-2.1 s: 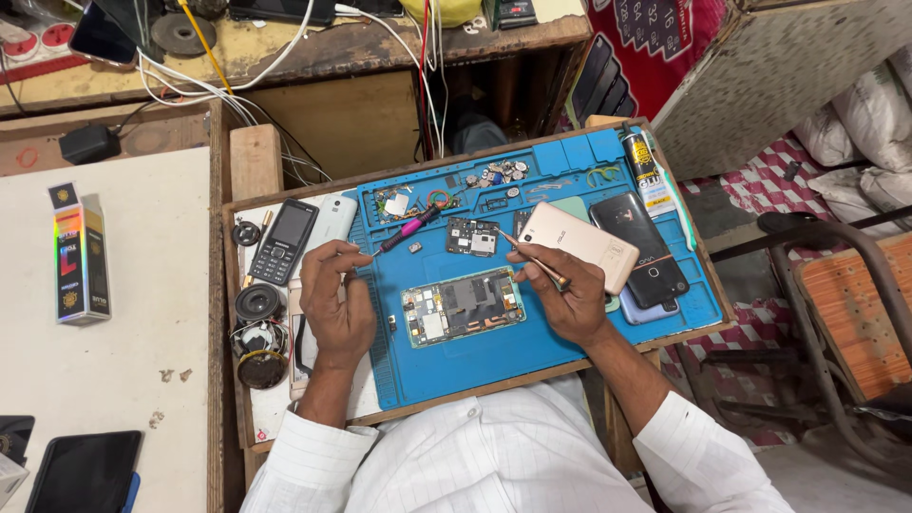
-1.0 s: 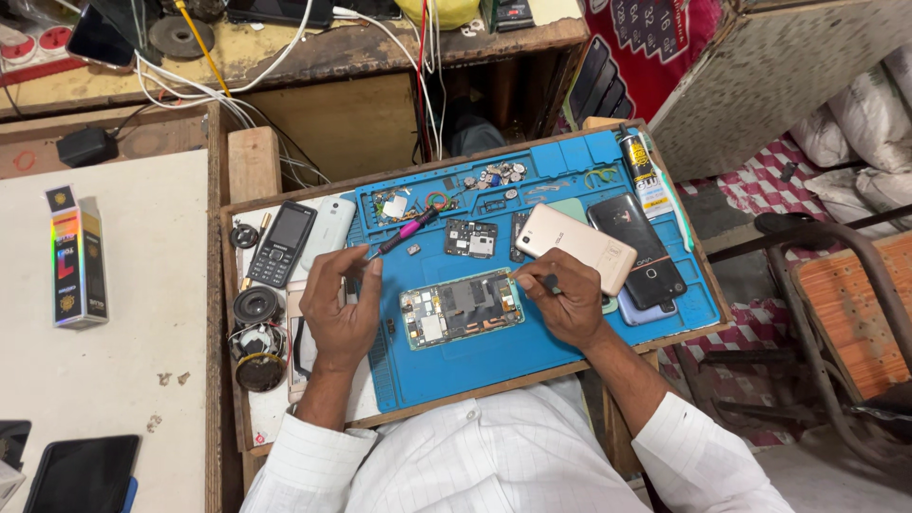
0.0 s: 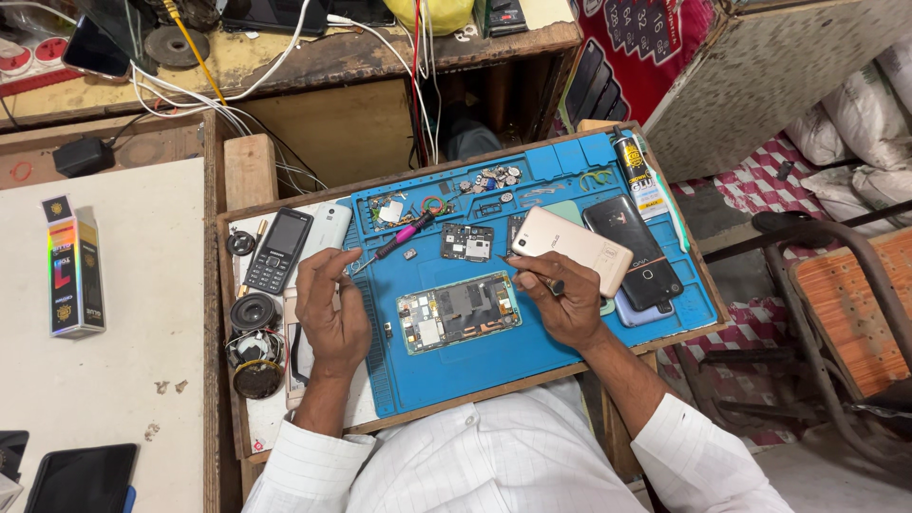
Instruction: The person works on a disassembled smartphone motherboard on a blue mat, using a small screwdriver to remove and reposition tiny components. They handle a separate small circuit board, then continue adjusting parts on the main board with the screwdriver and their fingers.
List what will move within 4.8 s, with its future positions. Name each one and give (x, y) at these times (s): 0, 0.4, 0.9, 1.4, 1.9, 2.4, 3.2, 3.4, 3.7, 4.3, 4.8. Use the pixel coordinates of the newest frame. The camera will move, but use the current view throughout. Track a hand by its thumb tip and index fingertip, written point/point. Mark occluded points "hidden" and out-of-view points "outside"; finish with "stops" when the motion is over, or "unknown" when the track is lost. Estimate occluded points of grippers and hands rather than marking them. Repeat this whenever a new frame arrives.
copper precision screwdriver: (533, 272) (567, 264) (493, 234) (448, 258) (434, 276) (441, 265) (435, 267) (436, 279) (433, 266) (479, 210) (503, 199)
disassembled smartphone with exposed motherboard: (457, 312) (457, 312) (457, 312) (457, 312) (409, 282) (403, 276) (403, 285) (401, 283) (393, 285) (375, 283) (381, 282)
left hand: (345, 285)/(358, 252) (378, 279)/(393, 241) (304, 259)/(316, 226) (291, 235)/(288, 219) (298, 231)/(293, 215) (380, 302)/(349, 242) (382, 343)/(379, 245) (380, 344)/(377, 244) (377, 346)/(374, 243) (364, 317)/(355, 244) (348, 249)/(331, 228)
right hand: (523, 279)/(514, 261) (557, 267)/(547, 250) (491, 239)/(482, 221) (433, 255)/(421, 245) (426, 268)/(417, 266) (430, 252)/(431, 258) (425, 258)/(421, 259) (420, 270)/(418, 276) (417, 258)/(415, 262) (471, 207)/(458, 203) (527, 181)/(493, 194)

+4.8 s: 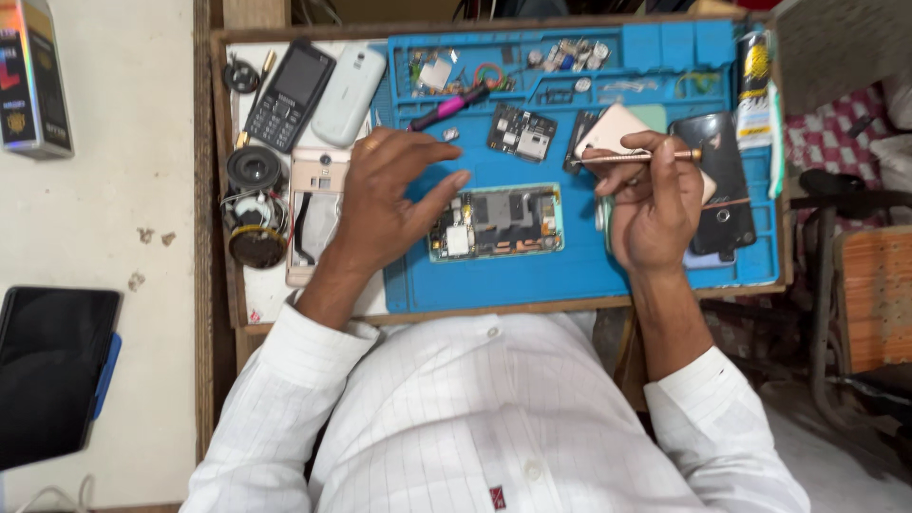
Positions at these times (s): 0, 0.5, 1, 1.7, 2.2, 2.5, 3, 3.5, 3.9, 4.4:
copper precision screwdriver: (636, 157) (584, 190) (646, 157) (651, 156) (655, 155) (651, 157) (667, 156) (744, 156) (735, 156) (702, 149)
left hand: (467, 181)/(454, 154) (526, 216)/(521, 202) (519, 207)/(504, 200) (520, 220)/(485, 180) (536, 209)/(491, 176) (458, 131)/(445, 128) (416, 182)/(396, 172) (395, 167)/(386, 166) (369, 153)/(366, 148) (368, 153)/(360, 152)
right hand: (672, 146)/(624, 148) (610, 178)/(566, 189) (674, 152)/(632, 149) (678, 153)/(636, 146) (685, 152)/(639, 150) (679, 154)/(631, 157) (667, 166)/(654, 148) (734, 160)/(729, 138) (719, 158)/(717, 141) (647, 170)/(679, 128)

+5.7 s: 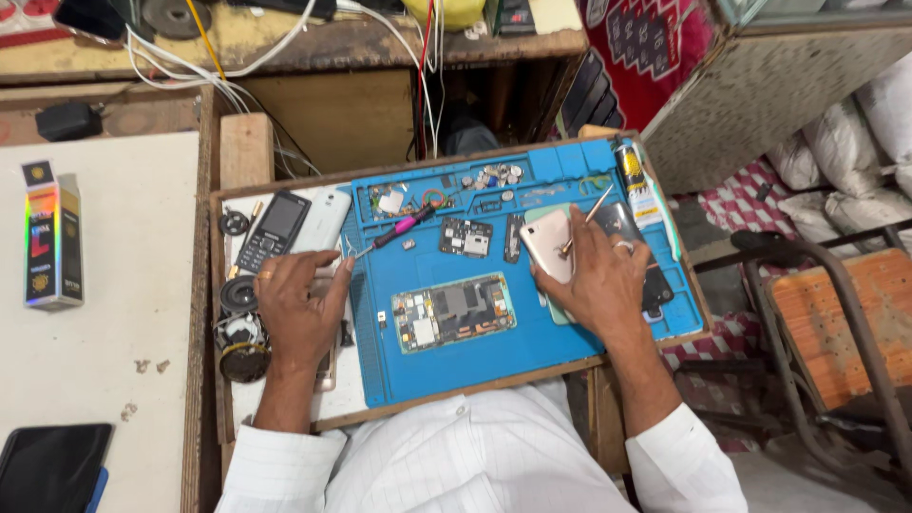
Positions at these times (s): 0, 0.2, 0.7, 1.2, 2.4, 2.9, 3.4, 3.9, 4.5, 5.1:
copper precision screwdriver: (587, 218) (582, 220) (577, 224) (510, 301) (525, 307) stops
rose-gold ASUS phone: (563, 256) (563, 256) (562, 258) (560, 282) stops
left hand: (348, 266)/(336, 258) (347, 264)/(333, 258) (347, 273)/(332, 269) (348, 284)/(334, 272) (312, 301)/(327, 277) (316, 300)/(325, 279) (331, 293)/(319, 276) (323, 289)/(279, 256) stops
right hand: (535, 274)/(578, 206) (538, 264)/(572, 207) (530, 262)/(564, 209) (483, 319)/(488, 282) (511, 314)/(504, 295) (508, 313)/(502, 294) (499, 315)/(502, 294) (501, 314)/(502, 293) (508, 311)/(502, 292) (510, 312)/(505, 290)

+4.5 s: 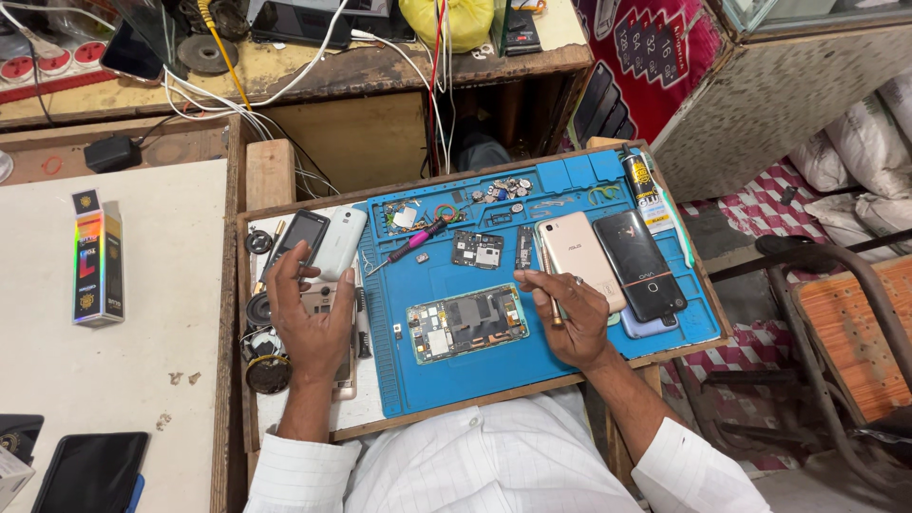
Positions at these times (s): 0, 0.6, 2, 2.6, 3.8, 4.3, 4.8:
copper precision screwdriver: (550, 285) (553, 283) (545, 293) (545, 291) (549, 286) (573, 280) (583, 274)
left hand: (348, 277)/(304, 243) (349, 276)/(306, 242) (355, 276)/(338, 262) (344, 273)/(339, 269) (338, 280)/(337, 258) (356, 276)/(348, 284) (405, 289)/(400, 276)
right hand: (533, 293)/(526, 273) (535, 293)/(530, 271) (521, 302)/(521, 281) (519, 303)/(521, 277) (524, 300)/(526, 276) (553, 286)/(549, 264) (562, 288)/(566, 263)

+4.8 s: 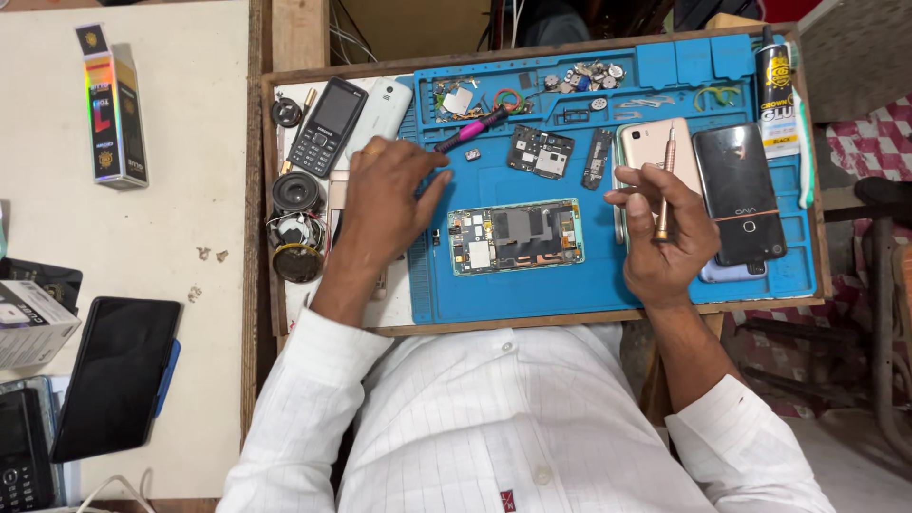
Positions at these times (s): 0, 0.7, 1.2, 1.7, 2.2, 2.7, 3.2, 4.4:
copper precision screwdriver: (665, 185) (667, 178) (670, 171) (677, 165) (607, 166) (599, 165) (589, 172) (583, 157)
disassembled smartphone with exposed motherboard: (516, 237) (516, 237) (516, 237) (516, 237) (516, 237) (517, 213) stops
left hand: (449, 179)/(444, 163) (472, 158)/(468, 151) (474, 153)/(466, 146) (446, 163)/(440, 151) (471, 287)/(467, 198) (477, 280)/(464, 197) (471, 278)/(458, 197) (467, 274)/(454, 194)
right hand: (635, 199)/(647, 170) (633, 191)/(646, 161) (636, 189)/(652, 156) (650, 181)/(657, 157) (551, 246)/(592, 144) (543, 258)/(584, 143) (539, 251)/(588, 132) (532, 244)/(571, 131)

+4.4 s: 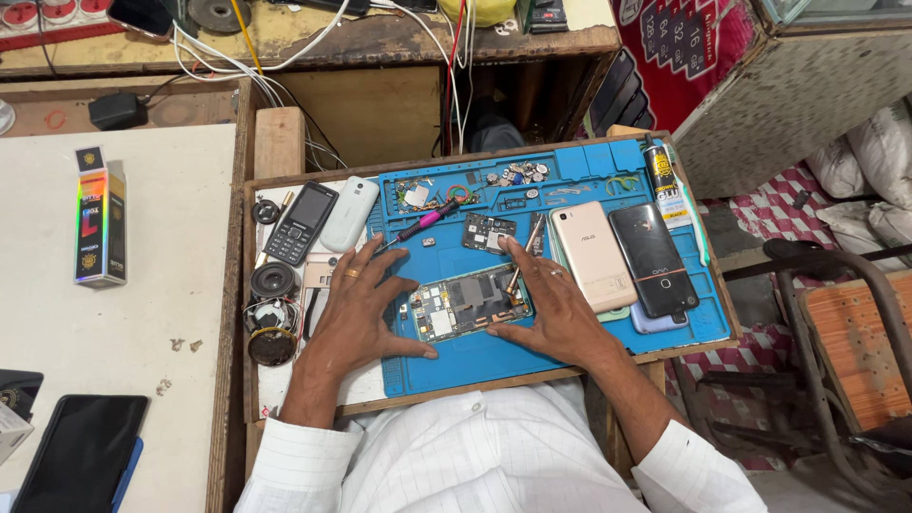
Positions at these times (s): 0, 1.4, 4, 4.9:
copper precision screwdriver: (524, 256) (541, 250) (607, 257) (601, 255)
left hand: (432, 367)/(415, 293) (358, 298)/(339, 266) (261, 332)/(214, 314) (487, 268)/(469, 217)
right hand: (490, 334)/(511, 236) (500, 313)/(527, 230) (582, 271)/(594, 240) (572, 272)/(588, 237)

